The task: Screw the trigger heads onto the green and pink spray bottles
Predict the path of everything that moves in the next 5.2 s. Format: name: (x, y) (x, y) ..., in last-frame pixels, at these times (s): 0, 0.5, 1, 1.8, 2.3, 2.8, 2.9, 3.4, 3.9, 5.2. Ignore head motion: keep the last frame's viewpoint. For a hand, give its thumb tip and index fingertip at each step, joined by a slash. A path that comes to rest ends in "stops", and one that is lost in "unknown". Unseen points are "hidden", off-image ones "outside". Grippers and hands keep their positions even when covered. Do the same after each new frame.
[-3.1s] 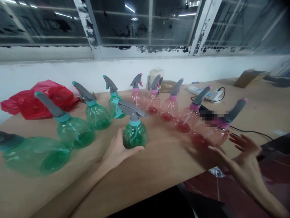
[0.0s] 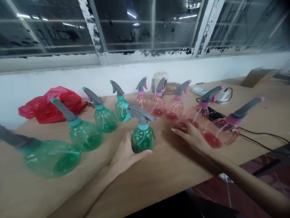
green spray bottle with grey trigger head: (143, 136) (143, 135) (143, 135) (143, 135) (143, 136) (146, 138) (147, 140) (145, 142) (141, 138) (147, 128)
pink spray bottle with grey trigger head: (221, 132) (221, 132) (221, 132) (221, 132) (219, 126) (216, 129) stops
left hand: (149, 150)/(137, 129) (149, 149)/(137, 129) (148, 148)/(137, 129) (148, 149)/(136, 130) (150, 149)/(137, 130) (153, 154)/(140, 132) (154, 157)/(142, 132) (154, 163)/(144, 132) (150, 155)/(139, 127) (136, 139)/(132, 131)
right hand: (174, 130)/(176, 124) (244, 113)/(243, 106) unknown

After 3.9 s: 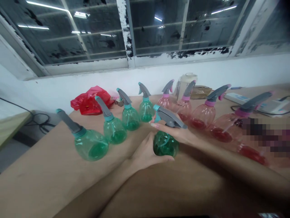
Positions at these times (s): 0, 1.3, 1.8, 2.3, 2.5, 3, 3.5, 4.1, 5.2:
green spray bottle with grey trigger head: (166, 140) (172, 130) (174, 134) (171, 135) (172, 134) (172, 134) (173, 135) (172, 135) (173, 140)
left hand: (174, 160)/(163, 128) (157, 140)/(153, 131) stops
right hand: (153, 125)/(153, 122) (166, 116)/(159, 108) (162, 118)/(164, 118) (161, 118)/(159, 112) (162, 118)/(159, 111) (162, 118)/(160, 112) (161, 117)/(162, 117) (162, 119)/(159, 112) (162, 121)/(162, 120)

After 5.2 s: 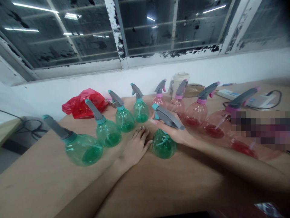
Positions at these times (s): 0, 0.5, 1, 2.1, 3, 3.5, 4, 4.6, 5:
green spray bottle with grey trigger head: (164, 140) (163, 139) (163, 139) (91, 212) (49, 188) (50, 186) (52, 184) (56, 183) (55, 181)
green spray bottle with grey trigger head: (82, 147) (82, 147) (82, 147) (82, 147) (84, 150) (90, 157) (145, 147) stops
left hand: (150, 141)/(148, 132) (150, 141)/(148, 132) (150, 141)/(149, 132) (115, 210)/(93, 171) (61, 201)/(46, 182) (62, 196)/(47, 179) (63, 195)/(42, 175) (60, 203)/(31, 182) outside/(91, 210)
right hand: (153, 122)/(153, 121) (152, 123)/(149, 116) (151, 123)/(150, 117) outside/(50, 186) (48, 142)/(72, 134) (51, 143)/(80, 143) (137, 134)/(155, 137) (138, 149)/(145, 129) (135, 137)/(129, 125)

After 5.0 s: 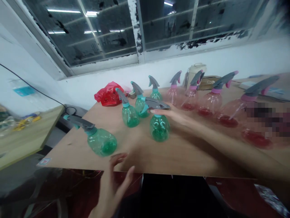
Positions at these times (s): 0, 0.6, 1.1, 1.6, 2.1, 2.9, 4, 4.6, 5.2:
green spray bottle with grey trigger head: (159, 125) (182, 122) (177, 122) (176, 120) (177, 118) (177, 121) (178, 122) stops
left hand: (130, 167)/(124, 157) (187, 138)/(180, 113) (183, 139)/(175, 110) (183, 137)/(175, 111) unknown
right hand: (154, 113)/(148, 106) (179, 115)/(172, 111) (166, 111)/(161, 106) (164, 110)/(162, 105) (166, 108)/(165, 107) (168, 109)/(164, 102) (169, 110)/(166, 105) (169, 110)/(164, 106) (169, 110)/(167, 108)

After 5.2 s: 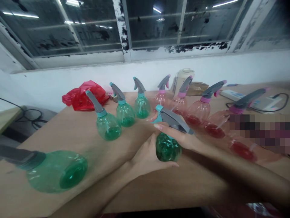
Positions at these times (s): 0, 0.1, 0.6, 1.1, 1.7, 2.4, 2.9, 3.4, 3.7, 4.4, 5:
green spray bottle with grey trigger head: (169, 144) (170, 145) (169, 145) (169, 144) (169, 145) (170, 145) (170, 146) (170, 145) (170, 147) (100, 151) (92, 146)
left hand: (180, 168)/(167, 126) (179, 168)/(167, 127) (178, 168)/(165, 130) (178, 168)/(165, 129) (180, 168)/(165, 128) (179, 167)/(165, 130) (179, 169)/(163, 126) (179, 169)/(167, 131) (178, 174)/(162, 129) outside/(119, 199) outside/(107, 214)
right hand: (157, 127)/(154, 124) (157, 128)/(152, 121) (158, 129)/(151, 117) (158, 129)/(152, 123) (159, 128)/(155, 124) (160, 129)/(154, 121) (158, 127)/(161, 129) (160, 140)/(160, 126) (171, 161)/(170, 131) (89, 168)/(106, 133) (81, 158)/(100, 131)

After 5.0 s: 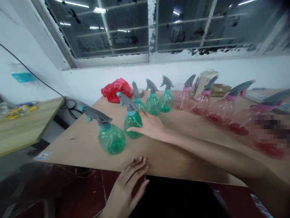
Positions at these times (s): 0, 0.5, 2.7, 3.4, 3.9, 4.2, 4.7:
green spray bottle with grey trigger head: (133, 123) (128, 121) stops
green spray bottle with grey trigger head: (140, 107) (139, 109) (205, 122) (197, 120) (198, 120) stops
left hand: (144, 182)/(148, 168) (119, 156)/(92, 141) (213, 140)/(201, 116) (203, 135)/(195, 112) (203, 135)/(193, 112) (196, 137)/(186, 112) (180, 126)/(175, 118)
right hand: (128, 129)/(136, 114) (123, 129)/(132, 113) (220, 127)/(211, 119) (193, 103)/(187, 99) (195, 103)/(188, 101) (196, 100)/(191, 102) (197, 100)/(194, 100)

